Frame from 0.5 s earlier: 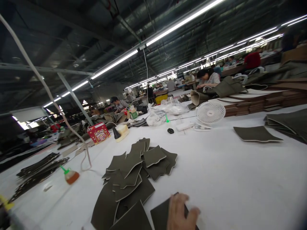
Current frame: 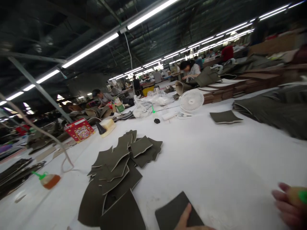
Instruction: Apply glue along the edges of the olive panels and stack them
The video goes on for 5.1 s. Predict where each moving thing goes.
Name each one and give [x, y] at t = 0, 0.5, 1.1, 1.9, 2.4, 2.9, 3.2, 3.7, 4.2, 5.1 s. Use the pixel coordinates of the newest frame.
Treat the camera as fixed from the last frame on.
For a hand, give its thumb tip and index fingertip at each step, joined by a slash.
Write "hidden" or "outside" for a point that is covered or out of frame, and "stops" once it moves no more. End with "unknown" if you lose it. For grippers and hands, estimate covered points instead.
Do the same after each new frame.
glue bottle with green nozzle: hidden [295, 204] [288, 215] [239, 196] [241, 196] [237, 199] [237, 210] [236, 221] [239, 215] [239, 215]

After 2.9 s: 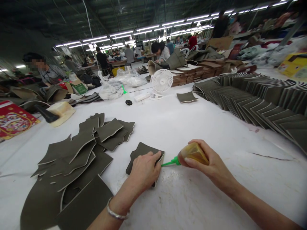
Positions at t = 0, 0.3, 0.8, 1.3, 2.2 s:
glue bottle with green nozzle: [193, 155] [192, 163] [191, 170] [192, 166] [193, 166]
right hand: [185, 157]/[190, 145] [185, 164]/[189, 151] [184, 171]/[187, 156] [185, 169]/[188, 154] [186, 172]/[189, 155]

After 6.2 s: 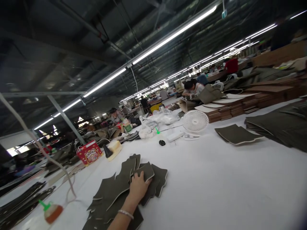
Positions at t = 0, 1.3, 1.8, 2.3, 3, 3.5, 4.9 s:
olive panel: [143, 173] hidden hidden outside outside outside outside

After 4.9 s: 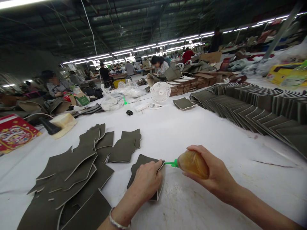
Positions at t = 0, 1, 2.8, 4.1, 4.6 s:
glue bottle with green nozzle: [193, 164] [196, 160] [196, 168] [197, 173] [199, 186]
right hand: [186, 170]/[188, 152] [189, 165]/[191, 150] [188, 171]/[190, 156] [190, 182]/[192, 165] [192, 190]/[193, 172]

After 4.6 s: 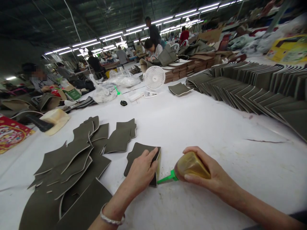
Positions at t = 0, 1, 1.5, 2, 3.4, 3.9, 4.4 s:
glue bottle with green nozzle: [191, 167] [193, 164] [192, 148] [191, 143] [204, 158] [270, 90] [287, 93]
olive panel: [142, 163] [145, 161] [149, 159] [149, 156] [148, 158] [167, 141] hidden
left hand: [155, 159]/[157, 148] [155, 159]/[158, 148] [154, 159]/[158, 148] [154, 159]/[158, 148] [154, 157]/[156, 148] [144, 148]/[136, 150] unknown
right hand: [185, 171]/[186, 154] [187, 172]/[188, 154] [185, 152]/[189, 139] [186, 149]/[188, 136] [203, 151]/[193, 150] [288, 81]/[276, 79] outside/[293, 79]

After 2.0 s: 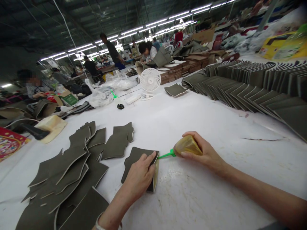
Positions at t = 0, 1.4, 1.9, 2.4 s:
glue bottle with green nozzle: [187, 146] [201, 162] [262, 90] [279, 91]
olive panel: [141, 167] [139, 169] [162, 147] hidden
left hand: [152, 164]/[156, 152] [151, 162]/[154, 152] [141, 153]/[133, 156] unknown
right hand: [183, 153]/[185, 139] [199, 155]/[190, 153] [278, 80]/[267, 79] [301, 79]/[284, 77]

